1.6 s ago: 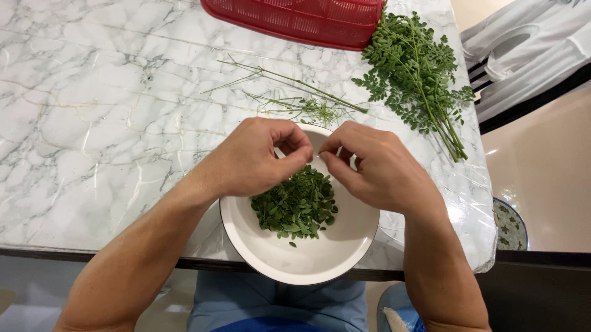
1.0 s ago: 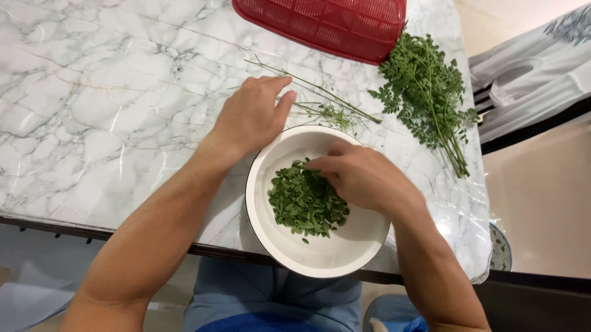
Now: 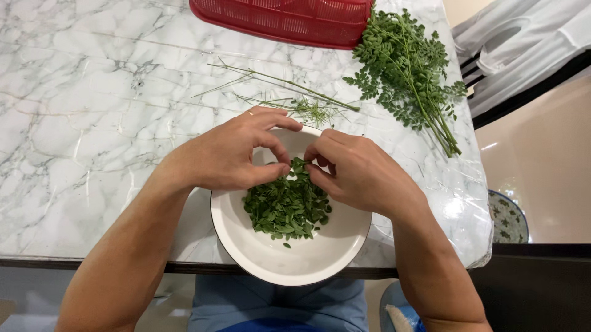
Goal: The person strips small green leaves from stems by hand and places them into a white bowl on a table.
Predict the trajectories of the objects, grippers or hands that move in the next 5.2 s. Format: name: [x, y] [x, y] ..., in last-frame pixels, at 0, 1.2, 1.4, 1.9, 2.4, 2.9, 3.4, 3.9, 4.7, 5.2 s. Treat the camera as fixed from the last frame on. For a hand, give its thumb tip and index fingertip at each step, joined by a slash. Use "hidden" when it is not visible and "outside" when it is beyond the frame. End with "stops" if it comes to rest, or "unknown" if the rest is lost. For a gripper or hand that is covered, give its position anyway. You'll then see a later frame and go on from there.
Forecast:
small leafy sprig: [303, 166] [289, 154] [280, 154] [285, 157] hidden hidden hidden hidden hidden hidden
left hand: [281, 173]/[279, 171] [272, 157]/[265, 159] [270, 159]/[263, 159] [274, 160]/[267, 162] [283, 163]/[285, 159] [275, 143]/[278, 139] [262, 149]/[264, 149] [277, 170]/[272, 168] [274, 165]/[271, 165] [268, 165]/[266, 164]
right hand: [313, 171]/[315, 164] [304, 158]/[303, 154] [292, 178]/[293, 155] [292, 159]/[291, 154] [345, 91]/[339, 92] [292, 185]/[282, 173] [286, 183]/[283, 176] [300, 166]/[303, 160] [285, 175]/[280, 153] [294, 166]/[293, 159]

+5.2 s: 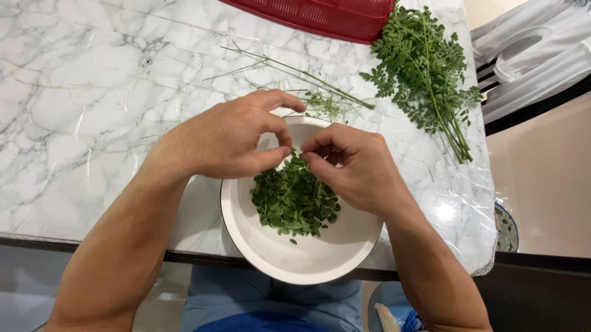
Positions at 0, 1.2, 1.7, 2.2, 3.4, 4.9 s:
left hand: [282, 154]/[279, 153] [287, 154]/[289, 149] [283, 135]/[285, 134] [284, 136]/[283, 136] [281, 141]/[280, 139] [297, 158]/[293, 157]
right hand: [309, 157]/[309, 150] [360, 90]/[360, 87] [313, 177]/[289, 161] [318, 173]/[299, 160] [310, 186]/[306, 176] [304, 168]/[301, 149]

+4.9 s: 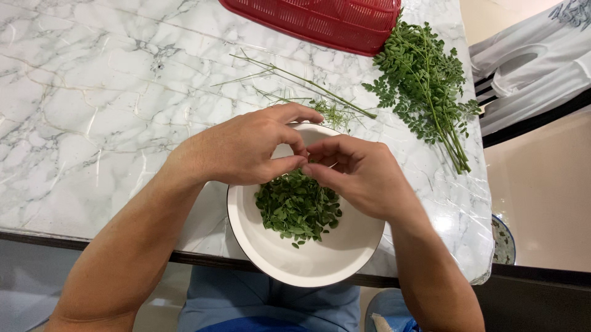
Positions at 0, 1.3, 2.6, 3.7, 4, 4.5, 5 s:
left hand: [300, 165]/[296, 164] [294, 166]/[294, 163] [296, 173]/[299, 166] [290, 167]/[298, 160] [289, 162]/[293, 161] [285, 164]/[290, 164] [281, 166]/[291, 166]
right hand: [307, 175]/[304, 156] [364, 100]/[363, 102] [332, 188]/[315, 178] [319, 206]/[315, 189] [330, 178]/[324, 168] [315, 198]/[306, 177] [311, 214]/[316, 199]

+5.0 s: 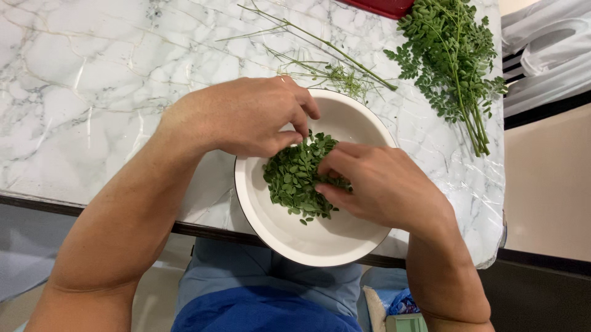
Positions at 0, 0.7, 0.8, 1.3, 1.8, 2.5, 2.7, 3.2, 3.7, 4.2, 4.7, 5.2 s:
small leafy sprig: hidden [321, 156] [321, 155] [320, 135] [321, 130] [322, 130] hidden hidden hidden hidden hidden hidden
left hand: [290, 138]/[301, 138] [302, 155]/[303, 151] [304, 154]/[300, 151] [313, 137]/[304, 137] [303, 129]/[292, 130] [302, 134]/[293, 133] [306, 138]/[297, 138] [302, 138]/[299, 133] [300, 132]/[303, 130] [298, 133]/[302, 129] [297, 130]/[302, 128] [310, 156]/[305, 156]
right hand: [319, 192]/[325, 175] [334, 169]/[336, 161] [334, 169]/[336, 161] [319, 149]/[314, 121] [337, 137]/[333, 131] [334, 133]/[338, 127] [375, 85]/[375, 85] [332, 152]/[332, 140] [338, 157]/[328, 145] [332, 177]/[320, 158] [330, 178]/[312, 159] [332, 170]/[336, 161]

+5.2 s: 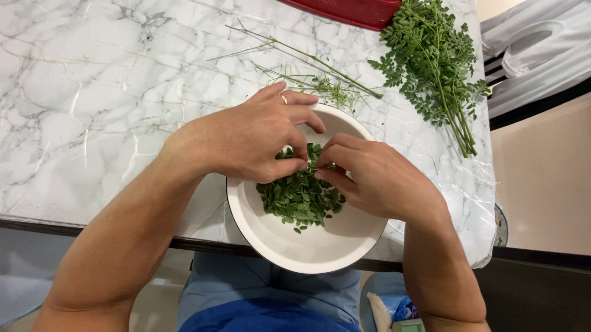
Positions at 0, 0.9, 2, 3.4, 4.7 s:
small leafy sprig: [311, 167] [320, 149] hidden hidden hidden
left hand: [298, 166]/[294, 166] [305, 149]/[304, 142] [283, 92]/[276, 96] [279, 79]/[265, 85] [280, 78]/[279, 77]
right hand: [321, 179]/[324, 169] [333, 154]/[329, 150] [319, 172]/[311, 166] [310, 186]/[287, 169] [319, 165]/[308, 158]

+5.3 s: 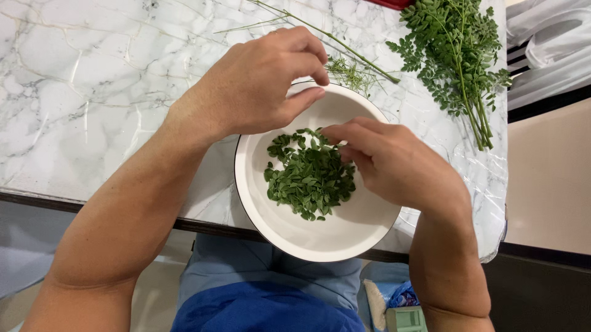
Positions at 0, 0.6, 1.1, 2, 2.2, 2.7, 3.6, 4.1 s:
left hand: [316, 94]/[315, 85] [305, 143]/[306, 137] [302, 147]/[302, 139] [313, 138]/[305, 139] [306, 136]/[300, 137] [306, 139]/[300, 138] [295, 160]/[298, 161] [292, 143]/[305, 132]
right hand: [344, 153]/[324, 138] [333, 165]/[332, 157] [323, 171]/[323, 160] [325, 146]/[326, 145] [332, 147]/[331, 142] [328, 144]/[333, 139] [368, 102]/[369, 97] [323, 183]/[318, 165]

